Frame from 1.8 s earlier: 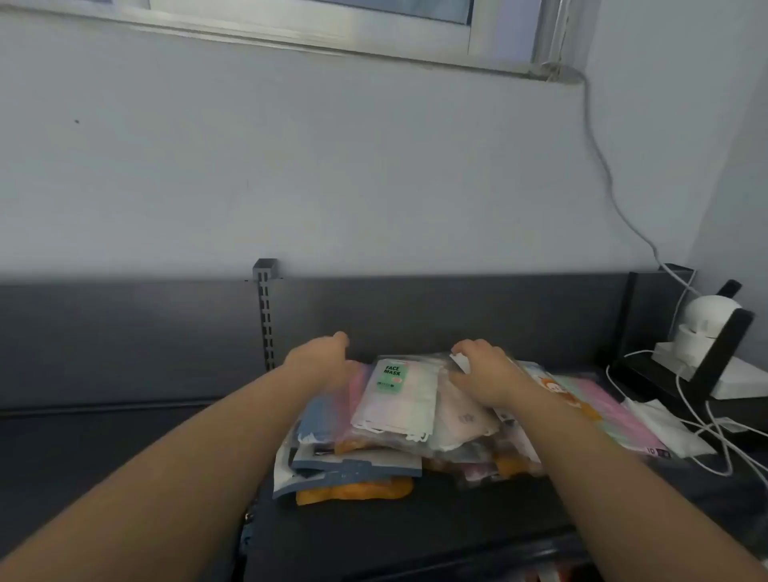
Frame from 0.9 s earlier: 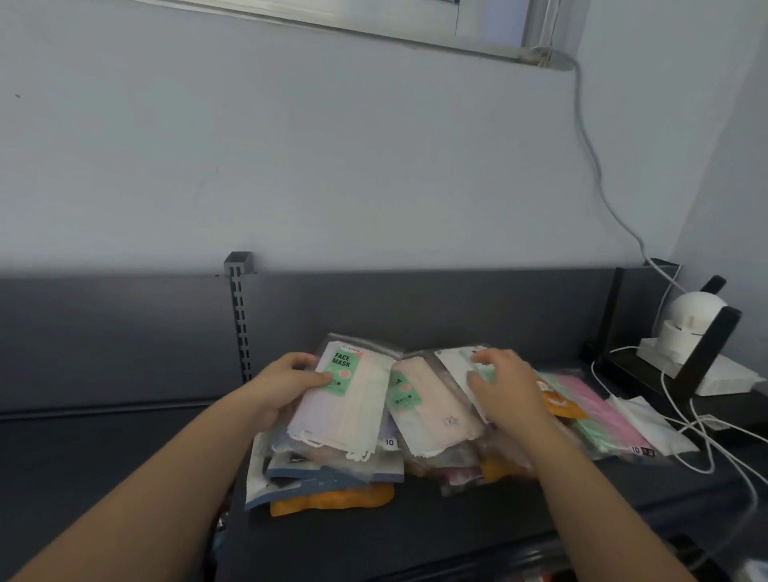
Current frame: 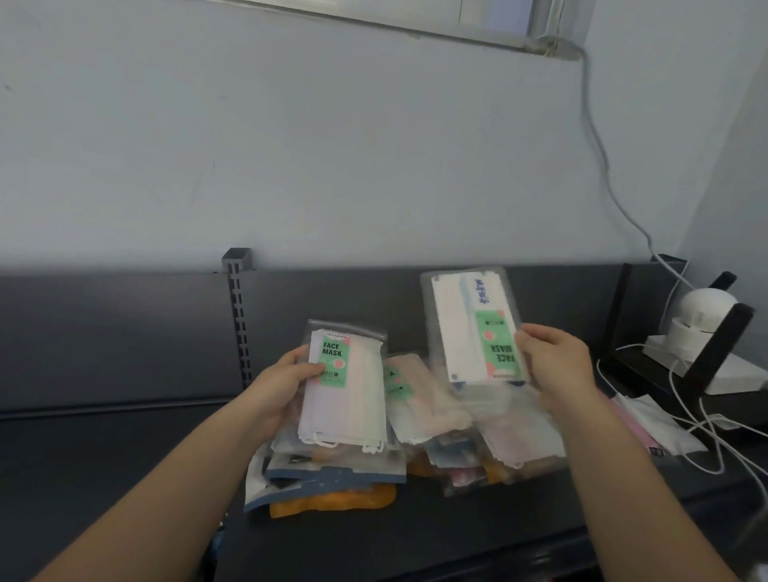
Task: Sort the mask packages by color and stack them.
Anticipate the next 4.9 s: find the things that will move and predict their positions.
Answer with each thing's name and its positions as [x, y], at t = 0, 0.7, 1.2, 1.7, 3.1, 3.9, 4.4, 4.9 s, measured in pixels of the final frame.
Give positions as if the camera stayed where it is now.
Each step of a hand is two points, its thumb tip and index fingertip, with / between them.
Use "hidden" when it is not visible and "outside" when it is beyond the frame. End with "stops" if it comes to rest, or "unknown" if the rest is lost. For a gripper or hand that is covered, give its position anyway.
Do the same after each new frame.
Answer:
stack of pastel mask packages: hidden hidden hidden hidden [297, 431] [336, 421] [313, 415] [273, 429]
pale pastel face mask package: [344, 390] [323, 386] [305, 383] [302, 389] hidden hidden hidden hidden
white mask package with blue print: [476, 336] [320, 378] [411, 339] [402, 314] [298, 403] hidden hidden hidden
pale pink face mask package: [422, 398] [422, 398] [422, 398] [422, 398] [422, 393] [358, 404] hidden hidden
pastel striped face mask package: [522, 432] [522, 432] [522, 432] [522, 432] [522, 432] [450, 398] [324, 400] [270, 413]
cream face mask package: hidden hidden hidden hidden hidden [480, 374] [480, 374] [379, 331]
left hand: [324, 370]/[322, 352] [306, 384]/[305, 371] [271, 355]/[289, 353] [270, 357]/[287, 360] [278, 394]/[254, 363] [309, 399]/[312, 374] [303, 394]/[262, 361] [255, 407]/[265, 408]
right hand: [518, 336]/[520, 329] [412, 354]/[416, 346] [434, 354]/[437, 349] [459, 331]/[447, 319] [421, 420]/[411, 385] [441, 395]/[460, 382] [371, 391]/[382, 355] [418, 332]/[430, 313]

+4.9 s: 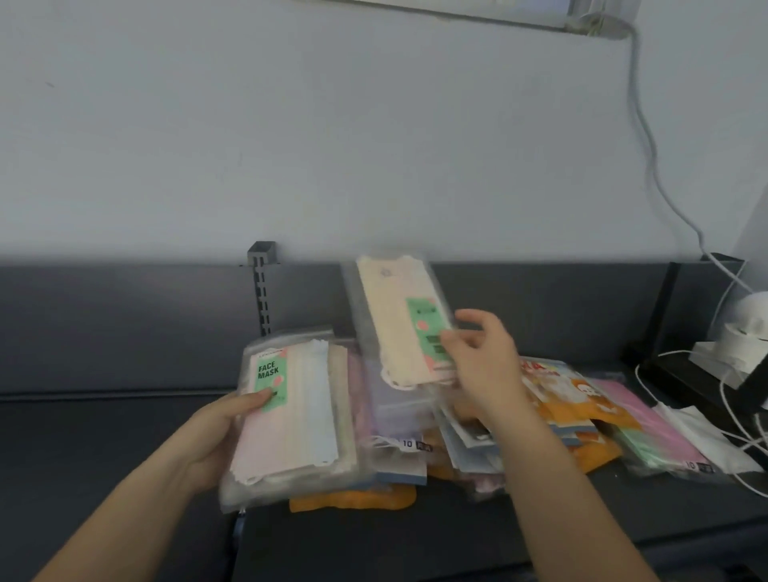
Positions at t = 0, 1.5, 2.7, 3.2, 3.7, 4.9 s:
stack of pastel mask packages: [294, 422] [221, 444] [291, 426] [317, 413] [323, 427] [360, 431]
pink and purple mask package: [382, 426] [192, 421] hidden hidden hidden hidden
pink and blue mask package: hidden [345, 394] [287, 382] hidden hidden hidden
pale green face mask package: hidden hidden [456, 424] [318, 382] [319, 393] hidden
pink and purple mask package: hidden hidden hidden [473, 449] [473, 449] [369, 393]
pink and green mask package: [650, 430] [650, 430] [650, 430] [650, 430] [650, 430] [620, 415]
left hand: [277, 400]/[286, 401] [197, 413]/[211, 424] [261, 389]/[281, 393] [287, 364]/[321, 390] [304, 393]/[317, 391] [332, 395]/[347, 401]
right hand: [443, 330]/[455, 311] [353, 411]/[344, 388] [469, 458]/[470, 445] [299, 471]/[287, 427] [489, 466]/[490, 459] [615, 447]/[606, 388]

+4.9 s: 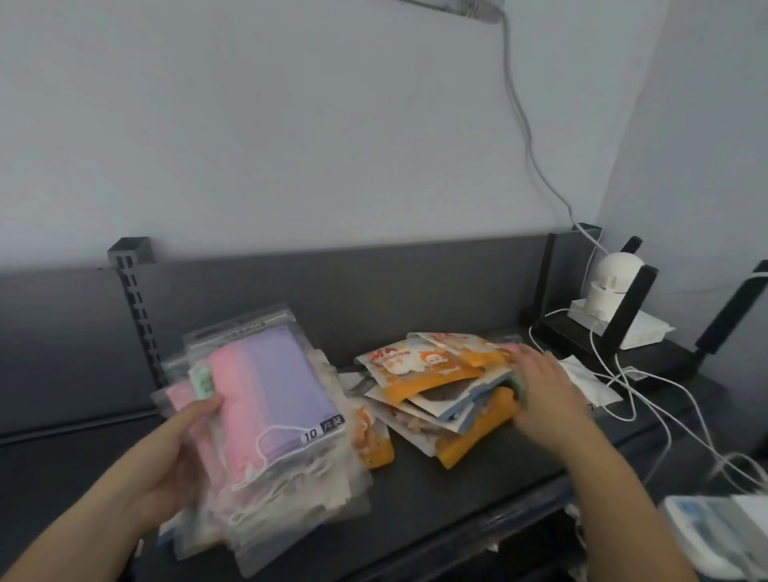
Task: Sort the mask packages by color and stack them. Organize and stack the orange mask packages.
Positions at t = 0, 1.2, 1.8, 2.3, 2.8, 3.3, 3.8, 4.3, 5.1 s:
stack of pastel mask packages: [266, 438] [183, 451] outside outside stops
pink and green mask package: [516, 374] [182, 414] outside hidden hidden hidden hidden hidden hidden
stack of orange mask packages: hidden hidden hidden hidden hidden hidden hidden [256, 433] [155, 428]
orange mask package: [321, 405] [321, 405] [321, 405] [321, 405] [294, 406] [300, 405] [257, 391] hidden hidden
orange mask package: [414, 366] [414, 366] [414, 366] [414, 366] [414, 366] [401, 364] [319, 421] [256, 421] hidden
black mask package: hidden hidden [297, 462] [297, 462] [297, 462] [297, 462] hidden hidden [308, 411]
left hand: [231, 405]/[253, 407] [167, 420]/[203, 421] unknown
right hand: [514, 403]/[504, 351] [245, 364]/[284, 320] outside [87, 432]/[107, 394] [302, 449]/[291, 391] [376, 403]/[382, 369] [351, 337]/[350, 340] [278, 338]/[270, 331] [315, 454]/[303, 399]

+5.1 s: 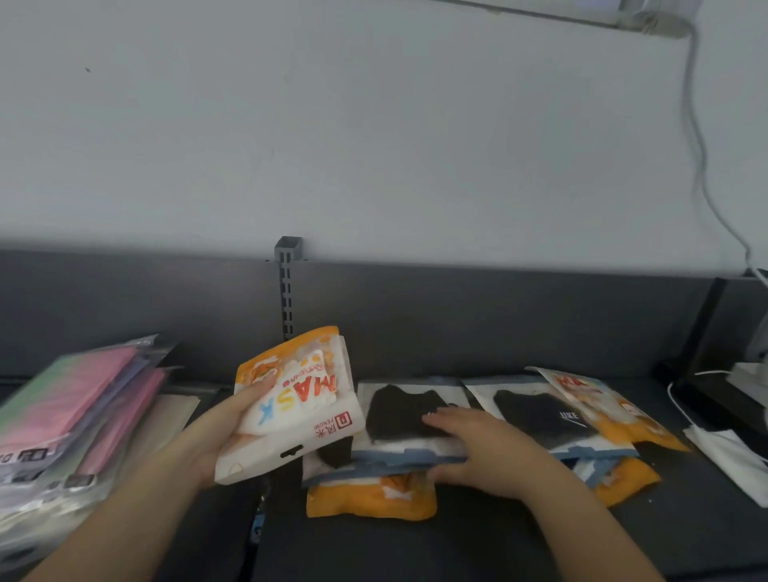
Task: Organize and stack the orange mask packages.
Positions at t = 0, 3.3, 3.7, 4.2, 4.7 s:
stack of orange mask packages: [292, 406] [363, 445] stops
orange mask package: [610, 409] [355, 419] hidden hidden hidden
orange mask package: [624, 478] [624, 478] [598, 432] [585, 438] [577, 401]
left hand: [281, 384]/[292, 404] [341, 423]/[346, 440] [346, 423]/[346, 434] [342, 425]/[341, 431] [342, 428]/[341, 432]
right hand: [426, 468]/[416, 410] [459, 394]/[455, 380] [618, 447]/[628, 460] [593, 397]/[607, 406] [592, 384]/[596, 400]

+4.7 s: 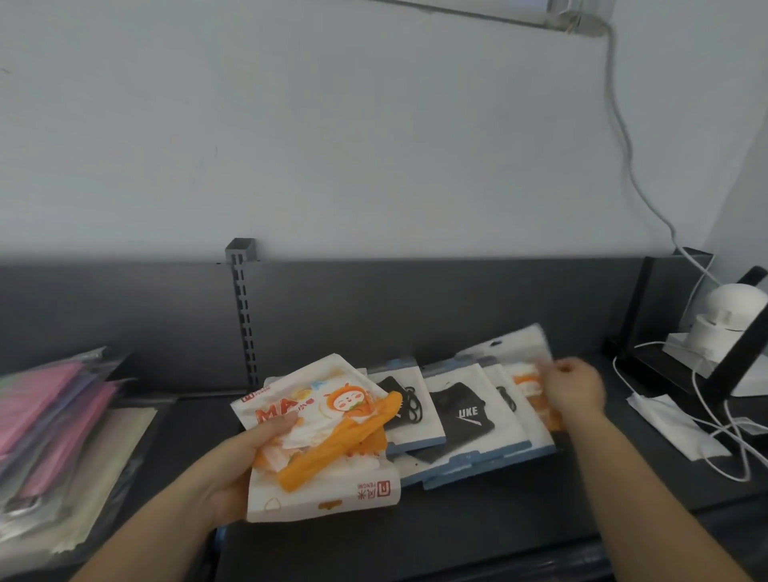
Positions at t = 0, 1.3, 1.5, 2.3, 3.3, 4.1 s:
stack of orange mask packages: [322, 440] [213, 447] [216, 450] [211, 447] [233, 445] [214, 369]
orange mask package: [526, 378] [194, 415] hidden hidden hidden hidden
orange mask package: hidden [328, 471] [328, 471] [348, 301] [216, 410] hidden
black mask package: hidden [321, 423] [381, 413] [424, 408] stops
left hand: [301, 423]/[302, 428] [166, 427]/[193, 434] [168, 433]/[192, 436] [161, 429]/[182, 423] [195, 414]/[214, 415] [195, 444]/[204, 381]
right hand: [540, 362]/[545, 377] [318, 449]/[324, 409] [397, 429]/[391, 394] [402, 335]/[398, 338] [267, 378]/[274, 371] [275, 418]/[309, 320]

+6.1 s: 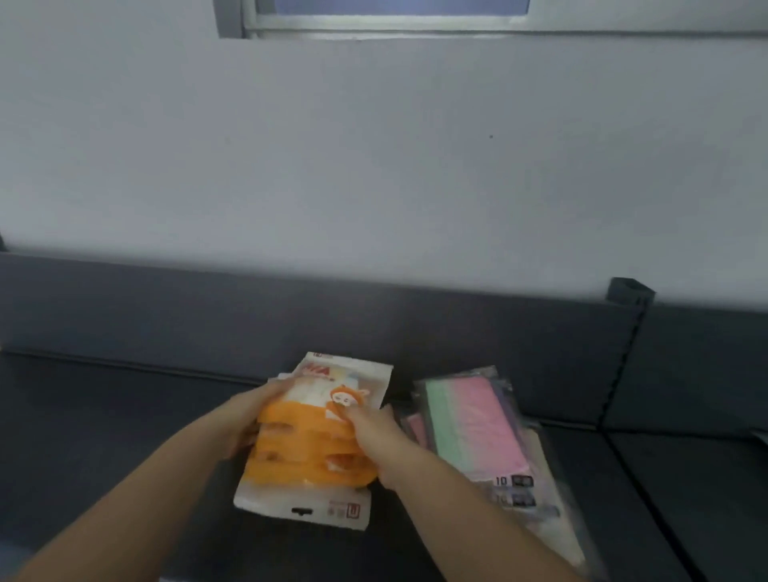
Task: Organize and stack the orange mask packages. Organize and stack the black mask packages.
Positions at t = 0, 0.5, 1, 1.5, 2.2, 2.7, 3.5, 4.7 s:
stack of orange mask packages: [314, 438] [281, 436] [291, 409] hidden hidden hidden hidden hidden
left hand: [302, 388]/[301, 412] [267, 356]/[244, 350] [508, 373]/[481, 343] [733, 434]/[677, 390] outside/[766, 414] outside outside outside/[761, 407]
right hand: [335, 394]/[369, 400] [334, 377]/[368, 355] [547, 388]/[553, 359] outside/[759, 398] outside outside outside outside

